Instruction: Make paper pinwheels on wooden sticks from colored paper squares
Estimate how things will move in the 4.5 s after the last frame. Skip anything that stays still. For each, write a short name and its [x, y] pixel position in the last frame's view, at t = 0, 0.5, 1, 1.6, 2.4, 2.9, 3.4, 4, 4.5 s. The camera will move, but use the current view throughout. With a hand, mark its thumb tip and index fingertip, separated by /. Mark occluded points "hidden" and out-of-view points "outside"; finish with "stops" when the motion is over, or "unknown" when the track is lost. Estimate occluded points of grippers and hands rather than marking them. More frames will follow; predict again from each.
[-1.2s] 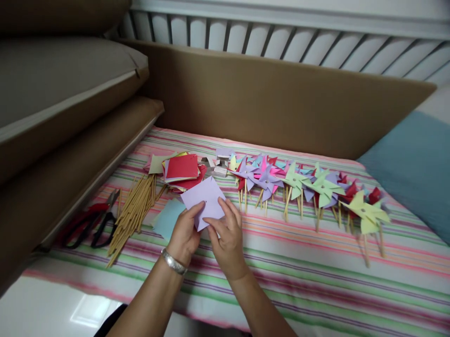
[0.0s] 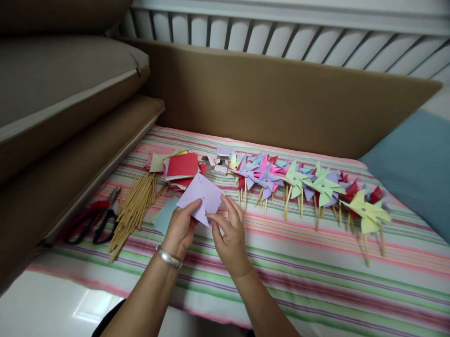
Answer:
lavender paper square for a pinwheel: [201, 198] [211, 203] [213, 204] [214, 205] [223, 226] [221, 217] [217, 214] [193, 204] [210, 208]
left hand: [203, 200]/[202, 195] [213, 207]/[211, 204] [218, 209]/[217, 207] [219, 211]/[219, 203] [222, 226]/[225, 219] [224, 217]/[225, 215] [217, 214]/[216, 211] [194, 204]/[194, 201] [210, 212]/[209, 209]
right hand: [217, 220]/[206, 216] [216, 216]/[214, 217] [220, 213]/[218, 215] [220, 213]/[220, 215] [224, 223]/[228, 196] [223, 215]/[232, 195] [223, 212]/[230, 195] [211, 223]/[203, 222] [214, 218]/[212, 218]

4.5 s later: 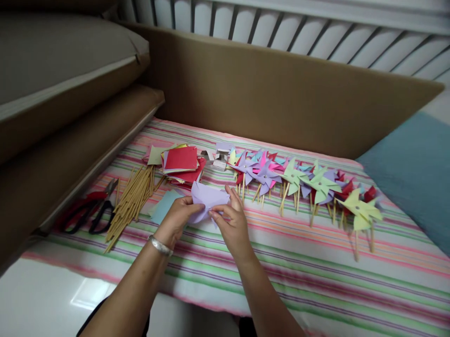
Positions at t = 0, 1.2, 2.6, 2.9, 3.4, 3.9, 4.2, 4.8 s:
lavender paper square for a pinwheel: [208, 201] [210, 208] [218, 208] [211, 205] [192, 199] [207, 206] stops
left hand: [208, 205]/[207, 202] [210, 211]/[209, 209] [220, 207]/[221, 204] [213, 203]/[210, 201] [195, 196]/[193, 194] [210, 206]/[209, 205] [212, 207]/[211, 205] [212, 210]/[211, 206]
right hand: [212, 211]/[210, 211] [217, 210]/[220, 201] [220, 207]/[224, 197] [219, 205]/[221, 194] [210, 215]/[203, 212] [211, 212]/[210, 212] stops

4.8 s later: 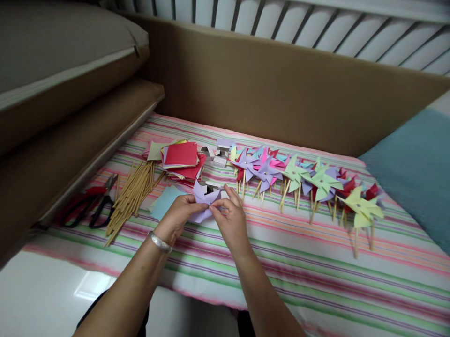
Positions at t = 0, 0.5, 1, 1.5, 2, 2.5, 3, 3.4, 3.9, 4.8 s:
lavender paper square for a pinwheel: [207, 202] [213, 217] [219, 216] [217, 205] [198, 197] [195, 199] [193, 199] [200, 200] [206, 204] [206, 204]
left hand: [211, 206]/[211, 202] [213, 220]/[213, 219] [216, 215]/[215, 202] [221, 206]/[220, 202] [199, 196]/[198, 193] [198, 197]/[197, 194] [197, 197]/[196, 194] [204, 202]/[203, 199] [210, 206]/[210, 203] [210, 206]/[209, 203]
right hand: [211, 206]/[211, 208] [218, 217]/[215, 190] [220, 216]/[218, 195] [220, 203]/[226, 189] [213, 207]/[217, 188] [208, 210]/[205, 197] [210, 214]/[201, 211] [208, 211]/[204, 210] [211, 208]/[210, 208] [212, 207]/[210, 205]

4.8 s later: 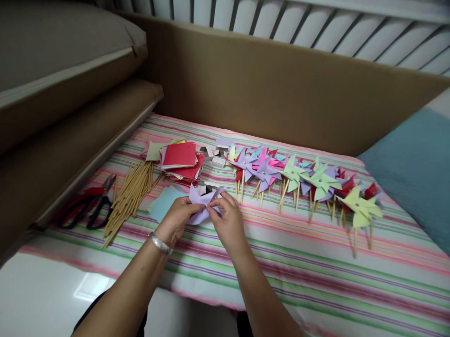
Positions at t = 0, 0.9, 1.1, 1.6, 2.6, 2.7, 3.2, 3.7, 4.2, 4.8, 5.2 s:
lavender paper square for a pinwheel: [205, 204] [208, 207] [188, 190] [163, 182] [170, 181] [171, 180] [180, 182] [186, 184] [192, 185] [207, 197] [212, 200]
left hand: [208, 206]/[208, 203] [211, 209]/[213, 204] [190, 191]/[188, 187] [163, 183]/[164, 177] [176, 188]/[171, 181] [176, 187]/[171, 180] [182, 189]/[179, 182] unknown
right hand: [211, 207]/[209, 205] [209, 207]/[211, 209] [221, 199]/[221, 196] [206, 194]/[203, 196] [192, 198]/[202, 187] [193, 198]/[202, 187] [214, 192]/[211, 192] [207, 212]/[205, 211] [214, 220]/[207, 217] [219, 204]/[214, 206] [220, 203]/[217, 203]

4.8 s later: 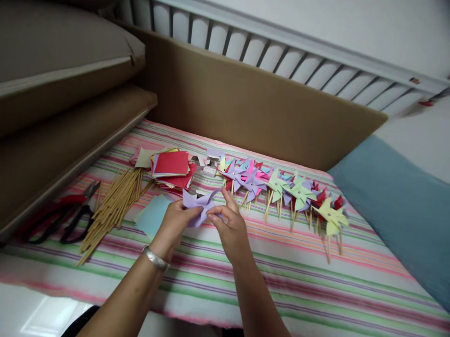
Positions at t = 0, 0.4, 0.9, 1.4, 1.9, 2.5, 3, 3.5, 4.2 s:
left hand: [205, 207]/[204, 202] [211, 210]/[210, 205] [208, 210]/[208, 205] [209, 211]/[209, 206] [209, 211]/[209, 207] [213, 214]/[213, 209] [212, 215]/[211, 207] [210, 217]/[210, 208] [208, 215]/[208, 208]

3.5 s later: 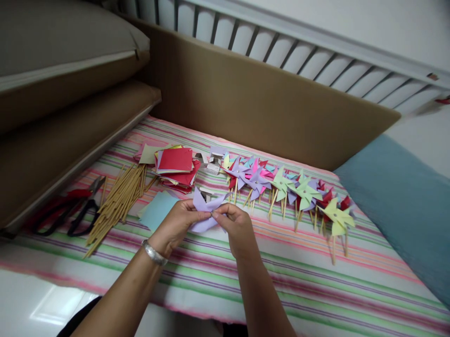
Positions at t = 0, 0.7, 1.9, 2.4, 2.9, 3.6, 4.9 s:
lavender paper square for a pinwheel: [208, 211] [207, 210] [199, 255] [172, 256] [191, 233] [203, 217] [213, 220]
wooden stick: hidden hidden hidden hidden [140, 198] [219, 207] [215, 205]
left hand: [214, 214]/[215, 205] [212, 212]/[212, 205] [191, 260]/[202, 249] [159, 277]/[191, 250] unknown
right hand: [212, 213]/[215, 216] [211, 213]/[215, 213] [136, 191]/[137, 191] unknown

